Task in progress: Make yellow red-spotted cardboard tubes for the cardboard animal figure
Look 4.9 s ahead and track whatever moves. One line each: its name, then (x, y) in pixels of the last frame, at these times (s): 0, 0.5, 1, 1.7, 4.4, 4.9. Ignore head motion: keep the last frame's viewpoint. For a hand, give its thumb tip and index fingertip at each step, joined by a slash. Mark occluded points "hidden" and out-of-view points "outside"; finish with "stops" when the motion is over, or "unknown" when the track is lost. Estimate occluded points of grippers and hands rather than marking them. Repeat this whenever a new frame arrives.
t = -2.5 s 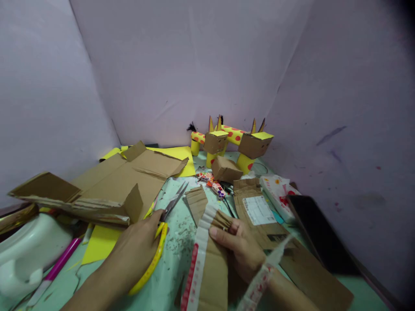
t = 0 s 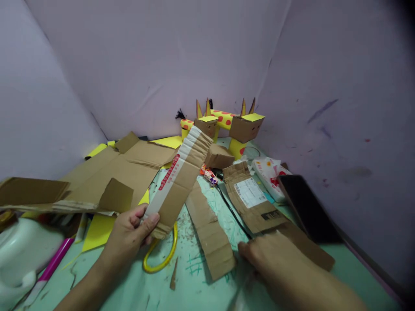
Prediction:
scissors with red and yellow handles: (162, 246) (162, 246) (162, 246) (162, 246) (35, 195) (27, 195)
cardboard strip with red and white tape: (178, 183) (154, 168) (165, 180) (172, 213) (157, 202) (157, 202)
flattened cardboard box: (104, 179) (104, 179) (104, 179) (104, 179) (112, 165) (104, 138)
left hand: (163, 213)/(156, 226) (145, 205)/(139, 214) (157, 213)/(153, 222) (159, 256)/(158, 264) (59, 182)/(57, 174) (57, 193)/(43, 171)

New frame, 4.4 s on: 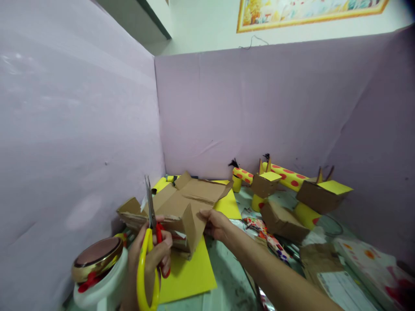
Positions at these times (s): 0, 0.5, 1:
scissors with red and yellow handles: (153, 238) (154, 239) (155, 251)
flattened cardboard box: (182, 206) (193, 190) outside
left hand: (174, 233)/(164, 219) (178, 247)/(162, 217) (181, 263)/(168, 233)
right hand: (197, 206)/(196, 205) (212, 178)/(213, 171) outside

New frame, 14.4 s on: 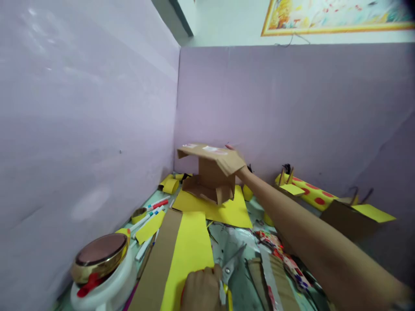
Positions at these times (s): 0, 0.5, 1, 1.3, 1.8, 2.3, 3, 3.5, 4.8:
scissors with red and yellow handles: (225, 276) (225, 277) (226, 278) (224, 272) (219, 267) (214, 262) (220, 279) stops
cardboard strip with red and white tape: (276, 281) (276, 281) (276, 281) (276, 281) (276, 281) (276, 281) (276, 281) outside hidden
flattened cardboard box: hidden (202, 185) (197, 186) (193, 201) stops
long plain cardboard strip: (159, 259) (159, 259) (159, 259) (159, 259) (156, 270) outside outside outside outside

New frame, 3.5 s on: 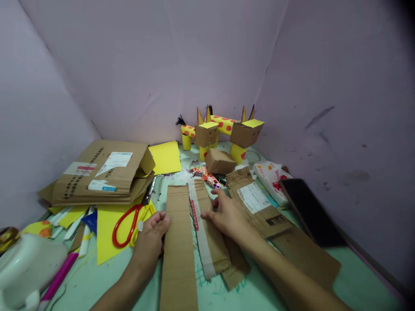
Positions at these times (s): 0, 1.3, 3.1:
cardboard strip with red and white tape: (207, 229) hidden (205, 255)
long plain cardboard strip: (178, 249) (195, 254) (192, 235)
left hand: (175, 215)/(171, 221) (201, 248)/(201, 244) unknown
right hand: (203, 212)/(209, 195) (199, 207)/(195, 204) (174, 191)/(172, 186)

